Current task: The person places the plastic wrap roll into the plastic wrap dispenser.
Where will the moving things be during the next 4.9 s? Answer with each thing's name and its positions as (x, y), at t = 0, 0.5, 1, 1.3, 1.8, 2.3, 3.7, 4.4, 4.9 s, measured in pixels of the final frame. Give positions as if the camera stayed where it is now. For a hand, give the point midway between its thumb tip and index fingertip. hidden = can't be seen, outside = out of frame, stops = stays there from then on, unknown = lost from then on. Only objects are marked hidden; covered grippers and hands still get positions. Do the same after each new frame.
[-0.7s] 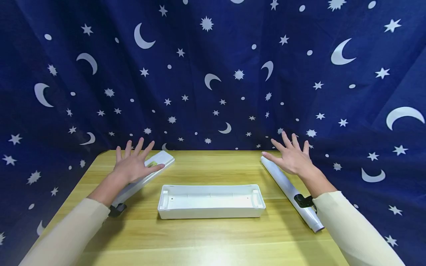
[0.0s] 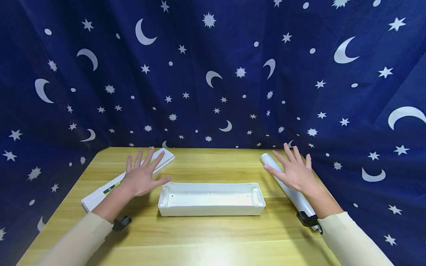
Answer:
right hand: (276, 160) (282, 171) (290, 183) (296, 189) (302, 200) (306, 203) (308, 207) stops

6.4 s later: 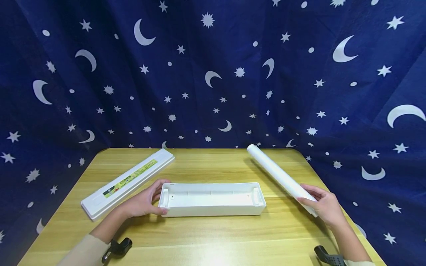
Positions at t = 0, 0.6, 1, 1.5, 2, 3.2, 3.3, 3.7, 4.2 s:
white plastic wrap roll: (280, 177) (275, 172) (271, 169) (265, 168) (257, 168) (240, 172) (238, 172) (233, 175) (227, 179)
right hand: (306, 194) (302, 189) (298, 186) (293, 184) (286, 182) (271, 180) (271, 180) (267, 182) (263, 184)

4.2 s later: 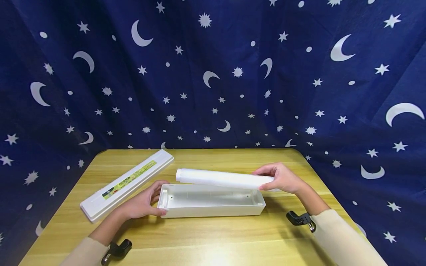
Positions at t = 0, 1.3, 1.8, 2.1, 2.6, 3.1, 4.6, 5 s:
white plastic wrap roll: (226, 180) (211, 190) (209, 192) (209, 193) (209, 194) stops
right hand: (262, 184) (247, 190) (245, 192) (244, 194) (243, 195) (242, 195) (242, 198) (243, 199)

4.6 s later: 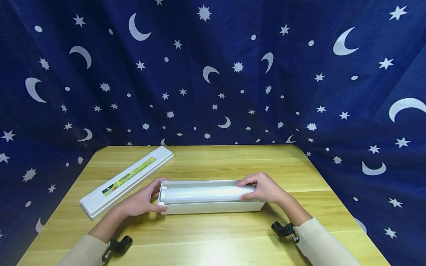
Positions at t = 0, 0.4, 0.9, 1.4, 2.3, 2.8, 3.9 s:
right hand: (243, 195) (243, 197) (244, 197) (246, 195) (259, 188) (261, 190) (261, 193)

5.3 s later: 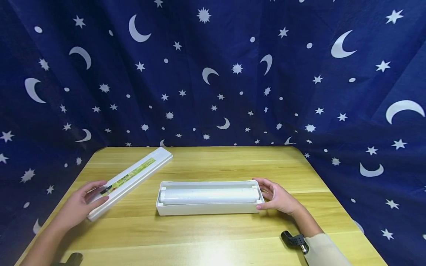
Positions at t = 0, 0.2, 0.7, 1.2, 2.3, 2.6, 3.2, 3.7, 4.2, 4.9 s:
left hand: (108, 192) (106, 192) (105, 197) (103, 200) (102, 204) (101, 203) (101, 203) (101, 203) (103, 201) (106, 199)

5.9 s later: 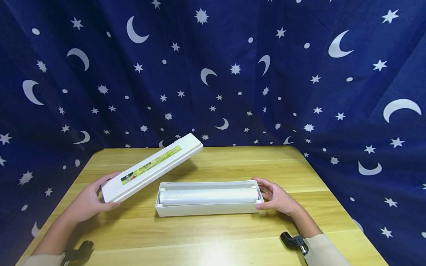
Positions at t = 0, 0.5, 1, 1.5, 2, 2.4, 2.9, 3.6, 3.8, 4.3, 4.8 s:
white dispenser lid with green label: (152, 168) (167, 166) (179, 165) (185, 166) (195, 167) (198, 167) (204, 171) (208, 175) stops
left hand: (122, 190) (135, 187) (145, 184) (152, 182) (159, 180) (163, 179) (167, 181) (171, 183) stops
right hand: (260, 195) (260, 194) (260, 194) (260, 194) (261, 194) (261, 190) (258, 170) (253, 172) (254, 173) (256, 173) (257, 176)

